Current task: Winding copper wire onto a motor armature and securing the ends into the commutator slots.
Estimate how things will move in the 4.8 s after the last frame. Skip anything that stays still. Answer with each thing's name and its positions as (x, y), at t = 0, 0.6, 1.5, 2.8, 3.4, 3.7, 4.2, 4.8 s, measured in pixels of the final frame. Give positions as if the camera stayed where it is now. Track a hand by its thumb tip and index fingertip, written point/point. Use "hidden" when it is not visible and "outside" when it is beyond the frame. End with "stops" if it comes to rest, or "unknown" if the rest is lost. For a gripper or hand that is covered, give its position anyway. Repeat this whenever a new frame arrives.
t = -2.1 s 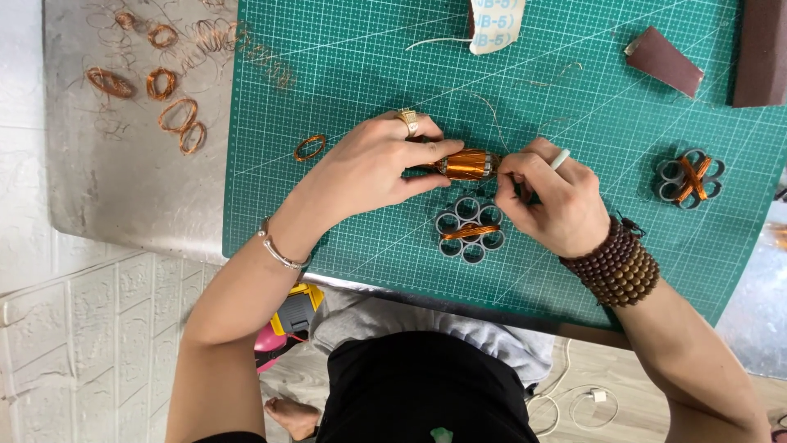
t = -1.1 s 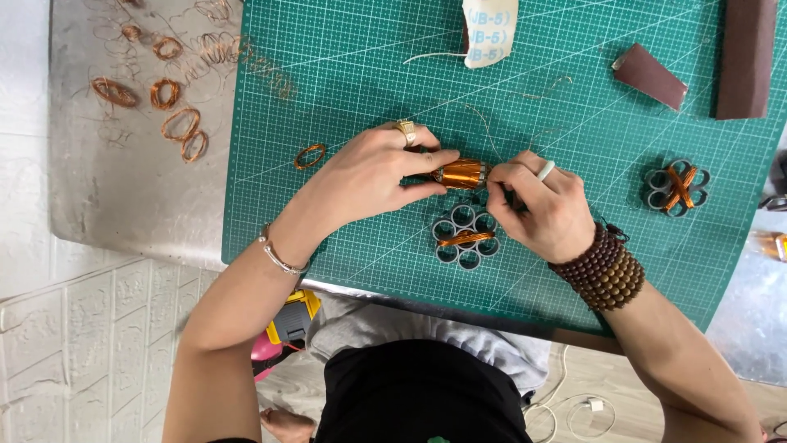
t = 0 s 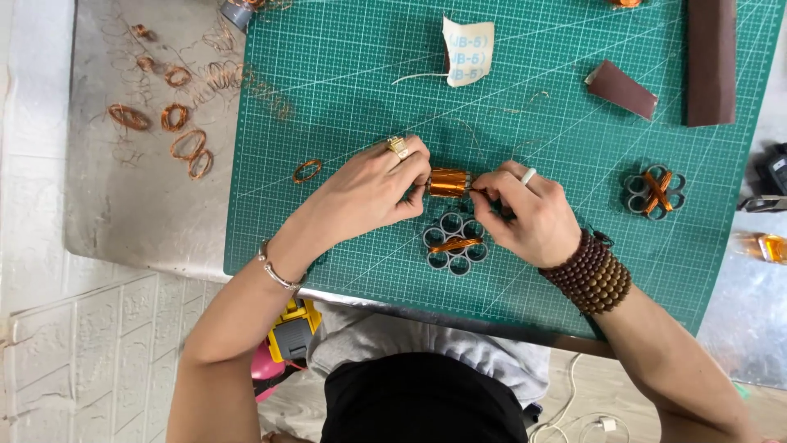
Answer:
copper-wound motor armature: (448, 183) (448, 182) (443, 180) (445, 189) (470, 240) (488, 267) (481, 227) (460, 202)
left hand: (422, 187)/(415, 192) (421, 188)/(415, 189) (406, 188)/(402, 190) (440, 209)/(435, 171) (475, 257)/(466, 223) (493, 288)/(494, 237) (491, 250)/(510, 218) (471, 223)/(472, 199)
right hand: (476, 191)/(475, 192) (476, 188)/(472, 190) (476, 186)/(470, 170) (478, 192)/(479, 189) (502, 213)/(501, 212) (515, 223)/(509, 225) (505, 227)/(501, 230) (494, 215)/(487, 217)

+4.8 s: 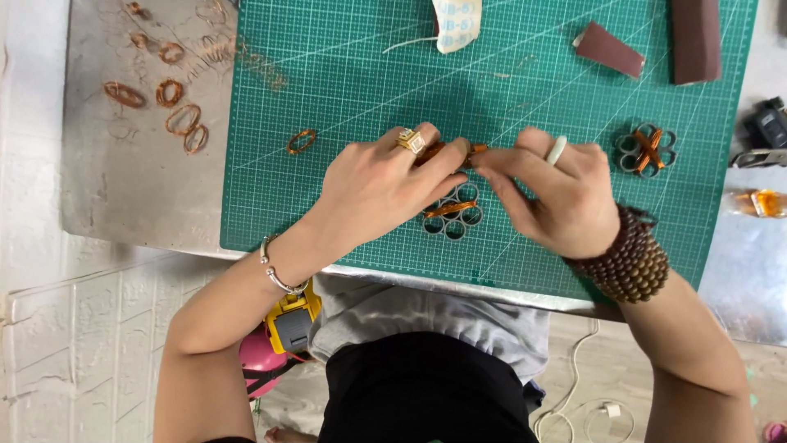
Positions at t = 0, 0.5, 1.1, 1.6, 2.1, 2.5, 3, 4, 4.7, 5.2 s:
copper-wound motor armature: (450, 154) (465, 192) (458, 167) (445, 143) (443, 172) (418, 147) (446, 189) (484, 174) (452, 67) (457, 119)
left hand: (462, 176)/(461, 150) (477, 199)/(470, 173) (478, 191)/(463, 155) (446, 159)/(464, 128) (457, 181)/(463, 168) (429, 155)/(444, 134) (458, 205)/(461, 161) (501, 189)/(496, 153) (464, 86)/(464, 39) (466, 129)/(463, 98)
right hand: (483, 161)/(477, 166) (489, 158)/(486, 158) (483, 168)/(481, 169) (474, 169)/(472, 166) (503, 120)/(489, 130) (536, 218)/(527, 220) (496, 212)/(477, 131) (519, 116)/(508, 131) (494, 110)/(488, 102) (483, 104)/(484, 95)

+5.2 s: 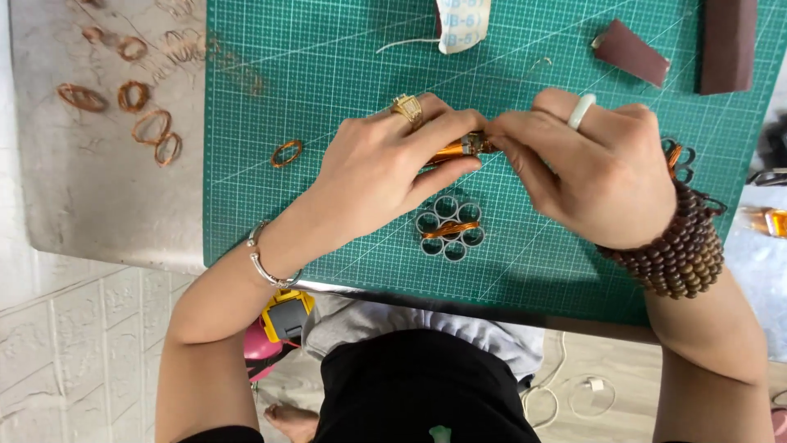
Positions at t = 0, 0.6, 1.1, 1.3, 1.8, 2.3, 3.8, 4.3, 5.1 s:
copper-wound motor armature: (465, 148) (479, 178) (477, 180) (481, 186) (485, 194) (469, 168) (469, 180) (471, 184) (436, 113)
thin wire strand: hidden (499, 144) (492, 147) (500, 147) (497, 158) hidden (489, 151) (484, 157) (466, 129)
left hand: (475, 160)/(473, 125) (493, 191)/(487, 161) (493, 189)/(485, 159) (493, 196)/(486, 164) (496, 201)/(484, 178) (488, 173)/(484, 151) (477, 171)/(482, 173) (458, 168)/(486, 191) (449, 134)/(445, 84)
right hand: (495, 136)/(498, 124) (501, 131)/(507, 133) (502, 129)/(496, 131) (512, 125)/(505, 120) (500, 135)/(499, 136) (511, 158)/(499, 147) (498, 130)/(495, 133) (492, 139)/(488, 140) (470, 140)/(467, 132)

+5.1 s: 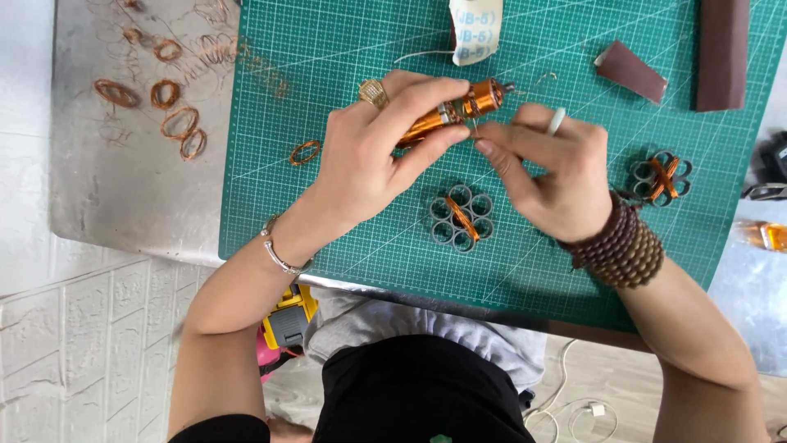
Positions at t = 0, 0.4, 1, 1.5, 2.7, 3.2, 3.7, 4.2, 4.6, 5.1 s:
copper-wound motor armature: (449, 112) (428, 92) (409, 103) (408, 106) (425, 95) (472, 178) (473, 183) (468, 188) (478, 197) (476, 190)
thin wire strand: (475, 130) (471, 124) (457, 126) (459, 129) (460, 136) (478, 148) (495, 159) (496, 163) (496, 166) hidden
left hand: (459, 133)/(457, 85) (443, 103)/(448, 59) (421, 113)/(436, 89) (421, 113)/(437, 95) (442, 104)/(453, 77) (486, 191)/(474, 154) (482, 197)/(475, 157) (483, 202)/(479, 161) (487, 207)/(479, 167) (486, 196)/(490, 170)
right hand: (478, 140)/(475, 133) (490, 145)/(490, 139) (486, 151)/(475, 151) (485, 156)/(477, 155) (473, 171)/(493, 185) (504, 147)/(510, 148) (504, 149)/(508, 144) (500, 183)/(497, 162) (503, 143)/(509, 142) (498, 148)/(494, 157)

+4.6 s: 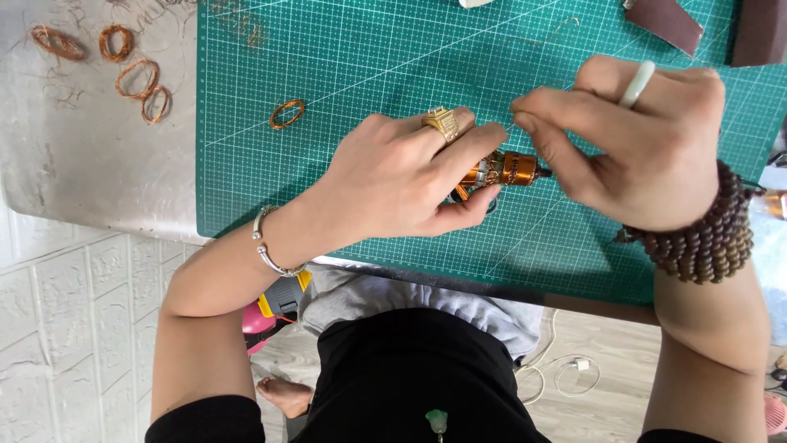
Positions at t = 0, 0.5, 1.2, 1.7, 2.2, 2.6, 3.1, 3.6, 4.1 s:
copper-wound motor armature: (487, 170) (487, 163) (479, 136) (441, 77) (370, 31) (377, 35) (457, 140) (421, 71) (402, 48)
thin wire strand: (509, 133) hidden hidden (490, 100) (456, 51) (462, 50) hidden hidden hidden
left hand: (497, 181)/(490, 135) (499, 170)/(506, 140) (500, 160)/(490, 138) (465, 97)/(464, 50) (392, 52)/outside (400, 55)/outside (473, 163)/(492, 128) (445, 85)/(455, 45) (426, 62)/(424, 14)
right hand: (519, 106)/(525, 104) (512, 112)/(507, 123) (519, 123)/(493, 116) (498, 125)/(485, 121) (510, 114)/(497, 98) (518, 102)/(503, 89) (502, 107)/(497, 108) (580, 55)/(556, 63) (594, 58)/outside

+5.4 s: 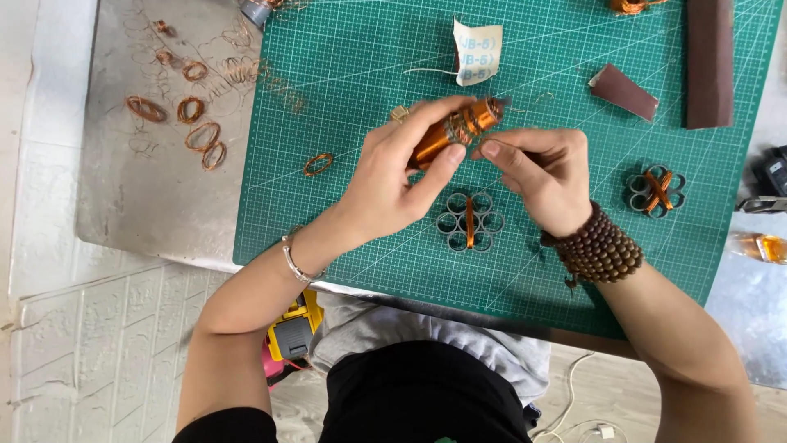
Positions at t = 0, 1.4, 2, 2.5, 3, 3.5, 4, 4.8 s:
copper-wound motor armature: (453, 130) (478, 186) (467, 147) (457, 143) (477, 177) (484, 198) stops
gray ring cluster with one copper band: (470, 221) (470, 221) (470, 221) (470, 221) (470, 221) (470, 221) (470, 221) (507, 162)
thin wire strand: (475, 141) hidden hidden hidden hidden (497, 165) (491, 164) (530, 144)
left hand: (459, 150)/(470, 106) (491, 192)/(483, 163) (476, 172)/(468, 125) (460, 147)/(465, 123) (481, 181)/(473, 161) (485, 199)/(486, 176) (480, 191)/(483, 172) (488, 198)/(486, 185)
right hand: (488, 145)/(476, 150) (498, 152)/(498, 150) (489, 147)/(477, 146) (482, 165)/(482, 164) (502, 156)/(500, 152) (503, 148)/(504, 148) (497, 147)/(497, 149) (544, 128)/(541, 127)

